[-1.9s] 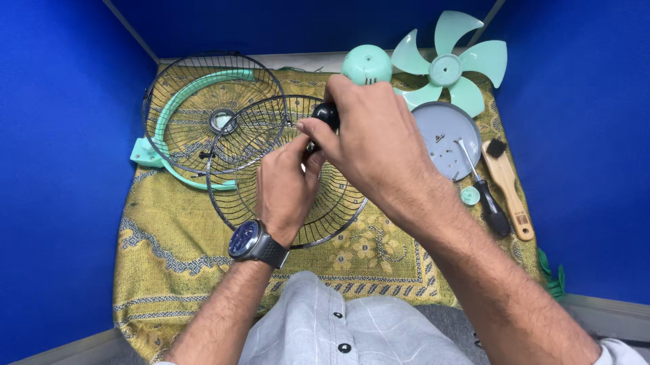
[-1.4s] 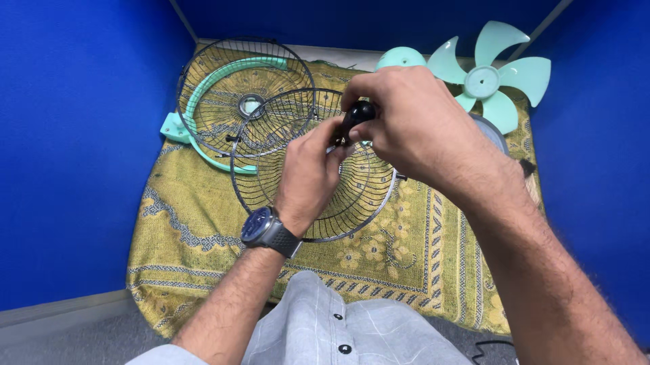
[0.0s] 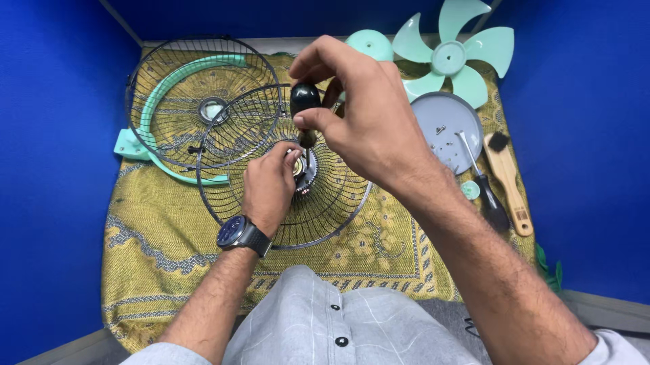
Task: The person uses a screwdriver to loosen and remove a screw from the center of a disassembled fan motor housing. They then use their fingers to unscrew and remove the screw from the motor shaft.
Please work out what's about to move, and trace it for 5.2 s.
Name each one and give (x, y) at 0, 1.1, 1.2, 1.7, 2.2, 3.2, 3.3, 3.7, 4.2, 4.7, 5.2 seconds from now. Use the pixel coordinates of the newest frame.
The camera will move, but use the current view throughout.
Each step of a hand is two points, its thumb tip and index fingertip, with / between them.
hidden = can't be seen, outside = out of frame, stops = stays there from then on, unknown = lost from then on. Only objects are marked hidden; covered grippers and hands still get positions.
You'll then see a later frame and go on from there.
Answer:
black-handled screwdriver with brown neck: (306, 120) (298, 125) (293, 129) (275, 119) (293, 121) (307, 122) (308, 123) (315, 120) (323, 122) (317, 120) (329, 123)
black wire fan grille with motor: (290, 167) (271, 173) (271, 173) (271, 173) (271, 173) (271, 173) (271, 173) (271, 173) (271, 173) (271, 173) (283, 164)
left hand: (295, 152)/(296, 149) (306, 154)/(296, 113) (296, 152)/(293, 116) (295, 134)/(269, 126) (310, 144)/(276, 122) (315, 142)/(301, 88) (307, 141)/(305, 88) (324, 137)/(296, 106) (320, 137)/(317, 101) (342, 129)/(309, 107) (302, 178)/(270, 135)
right hand: (290, 111)/(294, 70) (289, 134)/(293, 95) (288, 139)/(288, 104) (278, 135)/(286, 94) (295, 147)/(289, 129) (313, 146)/(315, 154) (309, 147)/(314, 153) (315, 144)/(316, 151) (321, 151)/(316, 145) (341, 103)/(333, 65) (326, 109)/(356, 101)

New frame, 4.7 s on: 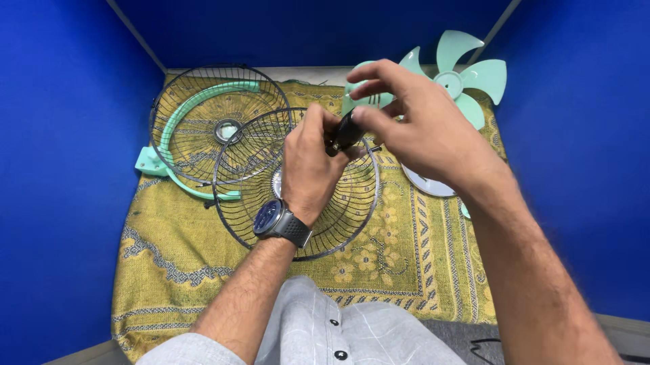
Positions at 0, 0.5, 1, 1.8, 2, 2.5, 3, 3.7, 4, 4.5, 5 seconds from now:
black wire fan grille with motor: (298, 182) (305, 177) (308, 179) (312, 181) (307, 178) stops
left hand: (365, 145)/(335, 124) (322, 191)/(294, 150) (335, 200)/(298, 157) (336, 206)/(308, 161) (330, 195)/(315, 168) (326, 178)/(319, 166) (326, 177)/(319, 173) (327, 185)/(320, 166) (326, 181)/(318, 171) stops
right hand: (366, 121)/(360, 87) (353, 126)/(379, 120) (342, 139)/(356, 122) (357, 147)/(345, 128) (346, 134)/(342, 109) (341, 115)/(385, 112) (338, 122)/(368, 109) (350, 145)/(349, 122) (356, 148)/(350, 119) (344, 147)/(358, 114) (340, 148)/(349, 113)

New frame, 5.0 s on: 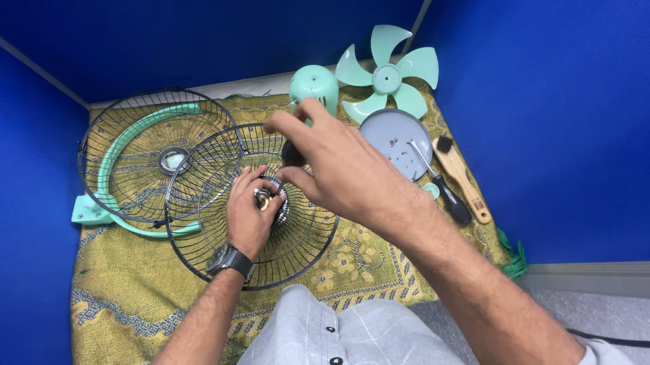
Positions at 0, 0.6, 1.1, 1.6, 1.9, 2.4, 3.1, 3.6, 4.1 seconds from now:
black-handled screwdriver with brown neck: (291, 158) (287, 166) (292, 164) (293, 162) (296, 161) (292, 172) (295, 167) stops
right hand: (284, 174)/(286, 136) (285, 170)/(271, 136) (280, 171)/(287, 135) (301, 169)/(284, 144) (289, 171)/(295, 136) (290, 183)/(277, 146) (289, 170)/(303, 133) (298, 162)/(283, 143) (291, 167)/(286, 137)

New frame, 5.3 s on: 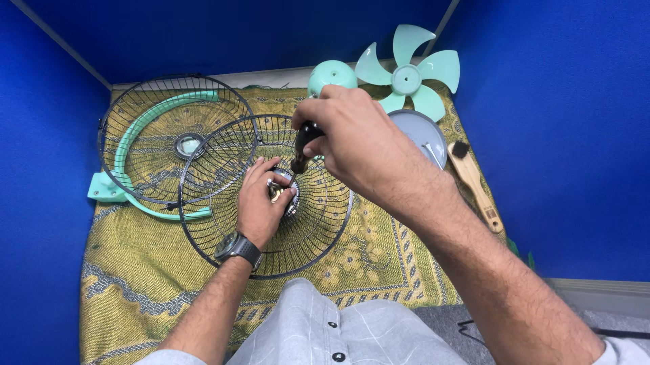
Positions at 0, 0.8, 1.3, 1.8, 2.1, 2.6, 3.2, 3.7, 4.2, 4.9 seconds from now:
black-handled screwdriver with brown neck: (303, 152) (284, 164) (297, 155) (290, 165) (293, 158) (289, 166) (276, 173) (273, 169) (281, 168) (296, 163)
right hand: (301, 147)/(304, 130) (290, 155)/(283, 140) (303, 154)/(297, 121) (277, 175)/(300, 153) (278, 147)/(306, 144) (303, 168)/(280, 149) (281, 182)/(266, 156) (267, 178)/(266, 158) (246, 139)/(278, 175) (281, 125)/(293, 162)

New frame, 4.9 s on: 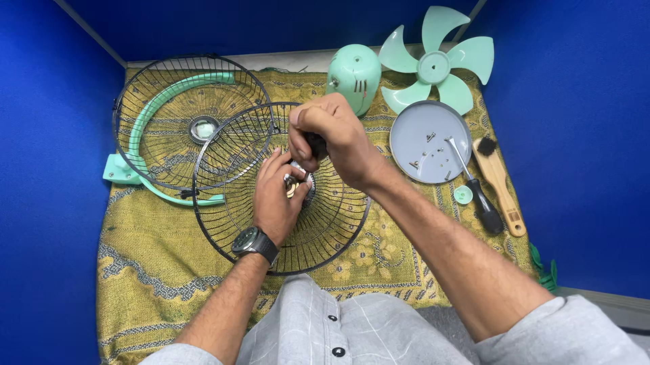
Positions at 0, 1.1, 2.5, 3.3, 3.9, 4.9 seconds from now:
black-handled screwdriver with brown neck: (313, 154) (296, 151) (309, 144) (317, 148) (297, 150) (316, 153)
left hand: (308, 184)/(300, 178) (306, 180)/(295, 161) (306, 181)/(298, 176) (305, 180)/(297, 174) (305, 179)/(295, 168) (305, 182)/(296, 166)
right hand: (300, 115)/(309, 153) (288, 123)/(297, 155) (292, 120)/(308, 146) (308, 125)/(319, 153) (279, 138)/(297, 161) (308, 118)/(310, 148)

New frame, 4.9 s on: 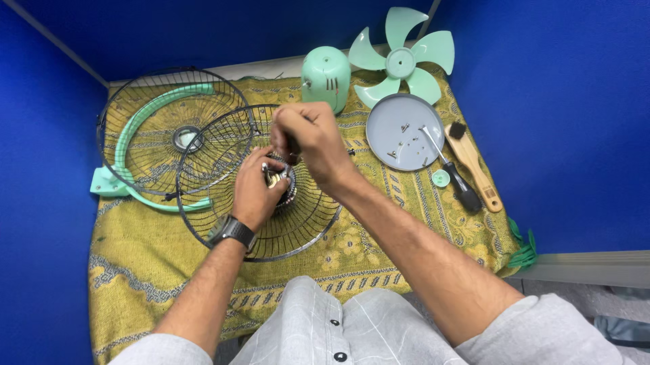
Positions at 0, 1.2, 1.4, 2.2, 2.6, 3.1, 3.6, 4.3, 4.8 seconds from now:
black-handled screwdriver with brown neck: (291, 150) (296, 163) (292, 165) (284, 170) (277, 172) (273, 171) (252, 166) (266, 168) (264, 166)
left hand: (289, 181)/(278, 165) (277, 209)/(246, 177) (278, 209)/(247, 176) (275, 209)/(272, 197) (275, 209)/(272, 198) (278, 205)/(270, 199) stops
right hand: (280, 115)/(285, 146) (289, 112)/(300, 150) (283, 117)/(294, 155) (261, 132)/(280, 164) (256, 133)/(274, 167) (251, 142)/(268, 167) (254, 167)/(231, 139) (272, 164)/(254, 146) (264, 165)/(270, 140)

